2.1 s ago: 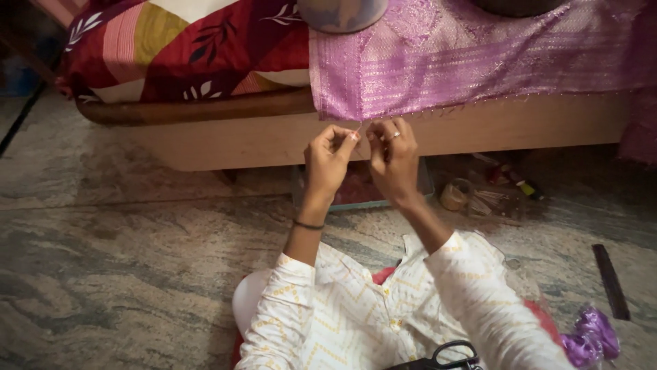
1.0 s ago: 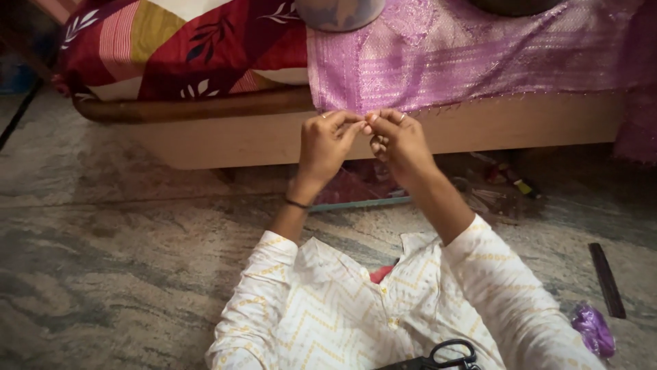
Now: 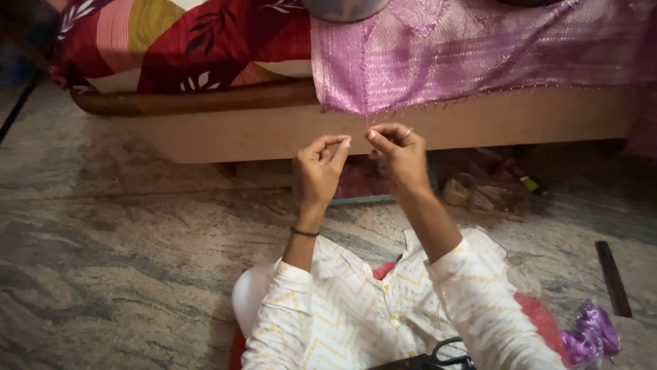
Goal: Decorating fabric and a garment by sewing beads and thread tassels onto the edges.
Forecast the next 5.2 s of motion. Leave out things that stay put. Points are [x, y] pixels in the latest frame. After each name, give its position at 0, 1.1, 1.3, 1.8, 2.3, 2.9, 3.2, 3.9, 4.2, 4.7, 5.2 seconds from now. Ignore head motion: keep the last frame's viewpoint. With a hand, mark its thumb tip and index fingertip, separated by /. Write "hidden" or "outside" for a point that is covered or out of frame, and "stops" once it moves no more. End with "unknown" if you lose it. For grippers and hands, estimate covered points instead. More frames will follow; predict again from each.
black-handled scissors: [421, 362] [421, 362] [421, 362] outside [479, 234] [452, 171] [448, 170] outside outside [416, 366] [416, 366]
pink sewing thread: [365, 127] [361, 136] [345, 167] [352, 128] [354, 131] [349, 129] [347, 131] [342, 173] [347, 175] [355, 178] [358, 177]
left hand: [347, 140]/[347, 136] [352, 147]/[353, 149] [346, 150]/[341, 144] [349, 130]/[351, 131] [351, 138]/[353, 138] [347, 136]/[349, 138] [347, 137]/[348, 139] [343, 124]/[333, 135] [350, 126]/[344, 123] stops
right hand: [369, 135]/[371, 133] [370, 129]/[367, 132] [383, 201]/[388, 191] outside [459, 258]/[462, 239] [443, 207]/[466, 193] [445, 206]/[463, 188] outside outside [413, 344]/[399, 323] [405, 322]/[392, 300]

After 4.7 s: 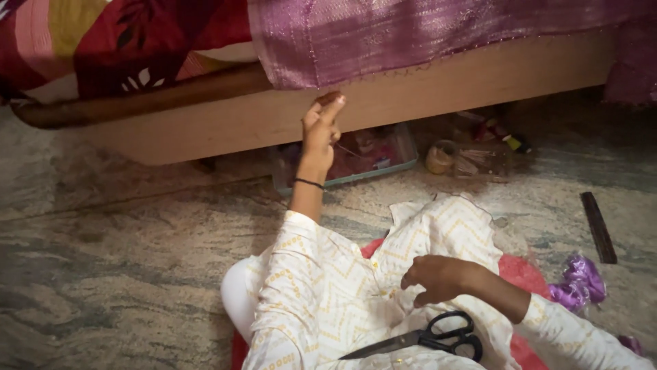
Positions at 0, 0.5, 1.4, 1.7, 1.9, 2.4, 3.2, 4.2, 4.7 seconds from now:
pink sewing thread: [347, 150] [350, 149] [414, 209] [366, 223] [357, 235] [352, 216] [344, 225] [343, 222] [340, 216]
sewing needle: hidden hidden hidden hidden hidden [473, 200] [437, 209] stops
left hand: [340, 98]/[338, 100] [335, 97]/[333, 98] [216, 168]/[215, 171] [129, 216]/[130, 215] [98, 242]/[100, 243] [351, 244]/[354, 240] [364, 264]/[363, 266] [364, 258]/[365, 256] [365, 251]/[367, 249]
right hand: [419, 306]/[405, 288] [410, 286]/[396, 267] [487, 217]/[480, 217] [520, 212]/[513, 211] [535, 213]/[529, 211] [484, 196]/[484, 195] [447, 204]/[447, 205] stops

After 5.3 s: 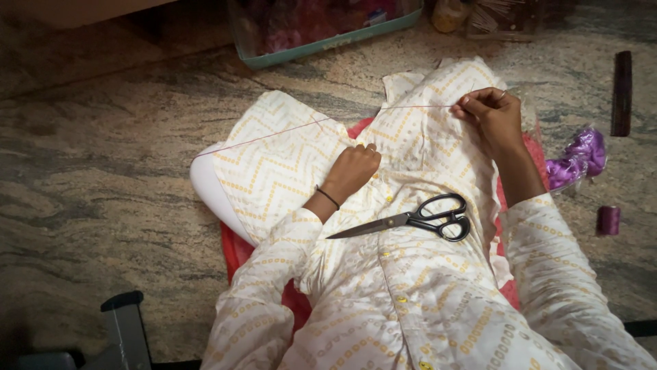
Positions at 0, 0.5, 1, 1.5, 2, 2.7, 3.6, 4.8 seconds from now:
pink sewing thread: [334, 119] [335, 122] [335, 127] [338, 136] [302, 170] [230, 195] [333, 131] [295, 23]
sewing needle: [453, 106] [452, 104] [450, 110] [449, 115] [410, 122] [350, 112] [323, 99] outside
left hand: [367, 162]/[368, 162] [368, 175]/[363, 176] [361, 176]/[363, 182] [360, 177]/[362, 180] [367, 124]/[370, 126] [333, 109]/[345, 103] [316, 96]/[317, 91] outside
right hand: [467, 97]/[466, 99] [468, 96]/[468, 98] [464, 103]/[464, 103] [464, 109]/[463, 109] [419, 115]/[418, 108] [361, 123]/[358, 115] [330, 96]/[324, 87] outside

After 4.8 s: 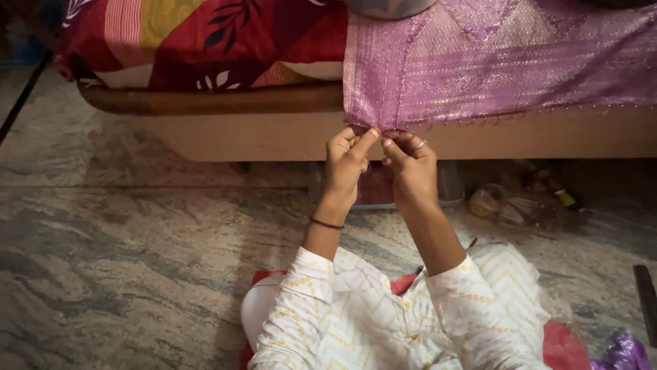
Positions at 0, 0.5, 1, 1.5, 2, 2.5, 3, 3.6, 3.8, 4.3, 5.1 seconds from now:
pink sewing thread: [376, 170] [378, 169] [378, 168] [372, 166] [374, 168] [396, 167] [386, 170] [427, 175] [435, 185] [422, 191] [384, 170]
sewing needle: [383, 135] [385, 134] [384, 135] [376, 129] [402, 136] hidden hidden hidden hidden hidden [378, 215]
left hand: [374, 130]/[374, 137] [376, 129]/[379, 134] [376, 131]/[381, 135] [361, 125]/[357, 147] [374, 127]/[374, 136] [366, 150]/[374, 144] [383, 191]/[389, 182] [378, 140]/[384, 133] [374, 132]/[381, 127] [362, 130]/[363, 127] [371, 223]/[367, 221]
right hand: [386, 141]/[388, 135] [387, 142]/[389, 136] [387, 143]/[389, 137] [385, 142]/[385, 137] [400, 153]/[410, 143] [411, 186]/[411, 188] [492, 270]/[488, 270] outside unknown

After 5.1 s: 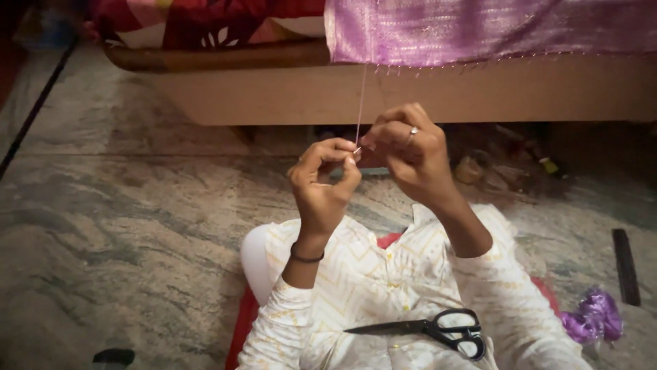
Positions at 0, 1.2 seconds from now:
left hand: [351, 158]/[347, 155] [331, 146]/[332, 146]
right hand: [381, 147]/[369, 137] [372, 198]/[363, 195]

